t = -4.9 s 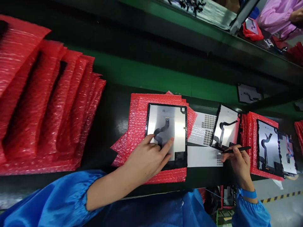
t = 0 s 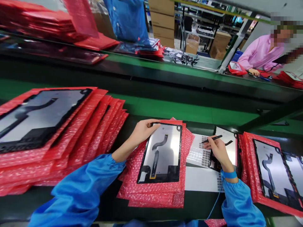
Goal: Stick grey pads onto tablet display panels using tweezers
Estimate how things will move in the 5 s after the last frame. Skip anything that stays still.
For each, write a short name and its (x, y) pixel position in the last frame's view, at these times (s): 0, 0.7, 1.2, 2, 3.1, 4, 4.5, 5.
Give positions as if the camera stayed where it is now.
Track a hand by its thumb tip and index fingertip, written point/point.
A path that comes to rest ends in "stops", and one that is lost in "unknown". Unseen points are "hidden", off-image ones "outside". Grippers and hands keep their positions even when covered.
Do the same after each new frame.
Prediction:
black tweezers: (212, 139) (212, 137) (212, 137) (191, 134) (190, 136) (233, 175) (233, 173) (200, 146)
left hand: (161, 124)/(161, 123) (173, 159)/(173, 145) (173, 159)/(174, 146) (178, 165)/(180, 151) (178, 164)/(179, 146) (199, 214)/(206, 185) (200, 212)/(206, 185) (181, 187)/(177, 161)
right hand: (208, 137)/(207, 139) (207, 135)/(208, 139) (207, 135)/(208, 139) (187, 132)/(187, 138) (186, 134)/(186, 138) (227, 173)/(226, 175) (228, 171)/(226, 174) (196, 142)/(195, 146)

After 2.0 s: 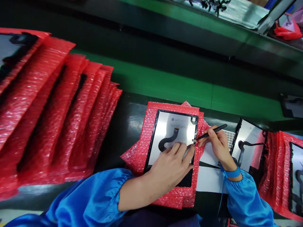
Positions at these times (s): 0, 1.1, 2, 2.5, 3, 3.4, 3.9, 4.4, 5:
black tweezers: (212, 131) (211, 133) (253, 181) (254, 179) (227, 152) (175, 121) (174, 122) (176, 121) (202, 136)
tablet display panel: (173, 146) (173, 146) (173, 146) (173, 146) (173, 146) (173, 146) (173, 146) (173, 146) (173, 157)
red bubble wrap bag: (169, 151) (169, 151) (169, 151) (169, 151) (169, 151) (169, 151) (169, 151) (169, 151) (170, 162)
left hand: (190, 164)/(193, 147) (191, 163)/(193, 142) (208, 210)/(218, 184) (209, 209)/(219, 185) (196, 195)/(190, 161) (179, 174)/(176, 144) (177, 176)/(173, 147) (175, 175)/(174, 147) (154, 135)/(158, 137)
right hand: (208, 129)/(204, 133) (206, 129)/(203, 133) (247, 178)/(242, 176) (249, 177)/(243, 176) (224, 148)/(218, 149) (164, 118)/(167, 123) (165, 119)/(166, 124) (167, 119)/(168, 122) (198, 134)/(196, 131)

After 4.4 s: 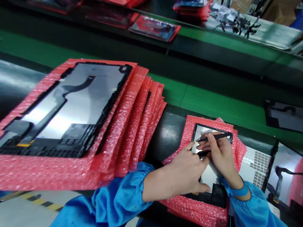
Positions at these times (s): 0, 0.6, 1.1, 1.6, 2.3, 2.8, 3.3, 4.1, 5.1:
black tweezers: (214, 137) (238, 155) (293, 177) (193, 132) hidden hidden hidden (291, 192) (269, 162)
tablet display panel: (211, 164) (213, 170) (195, 170) (76, 102) (104, 110) (66, 115) (36, 101) (72, 90) (72, 90)
tablet display panel: (284, 116) (284, 116) (284, 116) (284, 116) (284, 116) (284, 116) (284, 116) (244, 105) (210, 171)
red bubble wrap bag: (206, 166) (209, 175) (189, 187) (78, 113) (101, 122) (59, 128) (28, 112) (76, 98) (76, 98)
stack of panels and red bubble wrap bags: (85, 129) (85, 129) (85, 129) (85, 129) (104, 140) (80, 137) (68, 127) (103, 119) (103, 119)
left hand: (210, 191)/(208, 161) (195, 147)/(196, 149) (163, 131)/(155, 76) (20, 58)/(44, 62) (46, 91)/(81, 74) (24, 100)/(63, 96) (3, 97)/(22, 76) (237, 95)/(229, 94) (214, 209)/(206, 208)
right hand: (208, 134)/(204, 136) (236, 152)/(229, 148) (300, 180)/(277, 169) (193, 121)/(186, 127) (164, 116)/(159, 117) unknown

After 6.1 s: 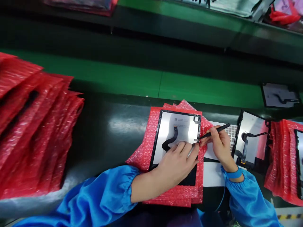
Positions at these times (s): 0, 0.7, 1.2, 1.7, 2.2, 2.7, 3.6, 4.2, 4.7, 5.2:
black tweezers: (214, 131) (216, 133) (241, 140) (261, 174) (259, 172) (267, 170) (265, 171) (186, 127) (177, 121) (177, 121)
left hand: (195, 159)/(197, 144) (196, 158)/(197, 142) (197, 158)/(199, 139) (221, 209)/(230, 182) (218, 204)/(227, 180) (220, 205)/(225, 179) (217, 202)/(223, 179) (185, 180)/(183, 143) (181, 178)/(179, 146) (178, 181)/(177, 150)
right hand: (212, 128)/(208, 132) (211, 130)/(209, 135) (240, 136)/(233, 140) (255, 171)/(250, 170) (253, 170)/(249, 170) (260, 167)/(255, 169) (261, 168)/(256, 171) (178, 121)/(180, 127) (168, 118)/(170, 123) (167, 119)/(169, 122)

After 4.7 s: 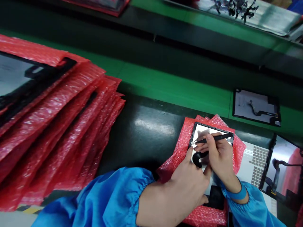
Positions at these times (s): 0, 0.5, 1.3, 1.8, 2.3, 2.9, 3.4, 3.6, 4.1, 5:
black tweezers: (213, 138) (212, 138) (248, 162) (253, 166) (256, 167) (263, 169) (277, 172) (280, 170) (258, 158) (271, 162)
tablet display panel: (211, 163) (211, 163) (206, 168) (213, 180) (137, 143) (154, 151) stops
tablet display panel: (257, 107) (257, 107) (257, 107) (257, 107) (257, 107) (212, 93) (207, 91) (207, 90) (223, 81) (202, 169)
red bubble wrap bag: (206, 166) (206, 166) (201, 170) (204, 174) (136, 142) (134, 140) stops
left hand: (208, 198)/(207, 161) (204, 200)/(203, 165) (182, 144)/(178, 146) (196, 147)/(193, 127) (129, 110)/(126, 103) (199, 93)/(194, 91) (194, 85)/(188, 85) (193, 81)/(188, 82) (185, 11)/(185, 29) (200, 165)/(212, 148)
right hand: (206, 134)/(203, 138) (204, 134)/(202, 136) (249, 158)/(238, 157) (257, 164)/(243, 157) (258, 165)/(245, 157) (268, 167)/(250, 160) (287, 172)/(263, 160) (289, 169)/(264, 158) (271, 157)/(248, 150) (272, 160)/(259, 157)

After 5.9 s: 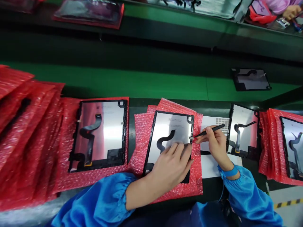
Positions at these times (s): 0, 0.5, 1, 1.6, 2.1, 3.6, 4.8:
black tweezers: (209, 131) (207, 131) (207, 132) (253, 151) (253, 163) (170, 122) (198, 134)
left hand: (190, 159)/(190, 146) (189, 158)/(190, 144) (189, 157)/(189, 138) (200, 161)/(197, 143) (214, 194)/(220, 171) (179, 175)/(176, 147) (142, 136)/(144, 140)
right hand: (206, 127)/(204, 132) (202, 129)/(200, 133) (202, 128)/(201, 132) (249, 148)/(243, 147) (248, 161)/(244, 162) (160, 118)/(165, 124) (193, 131)/(193, 133)

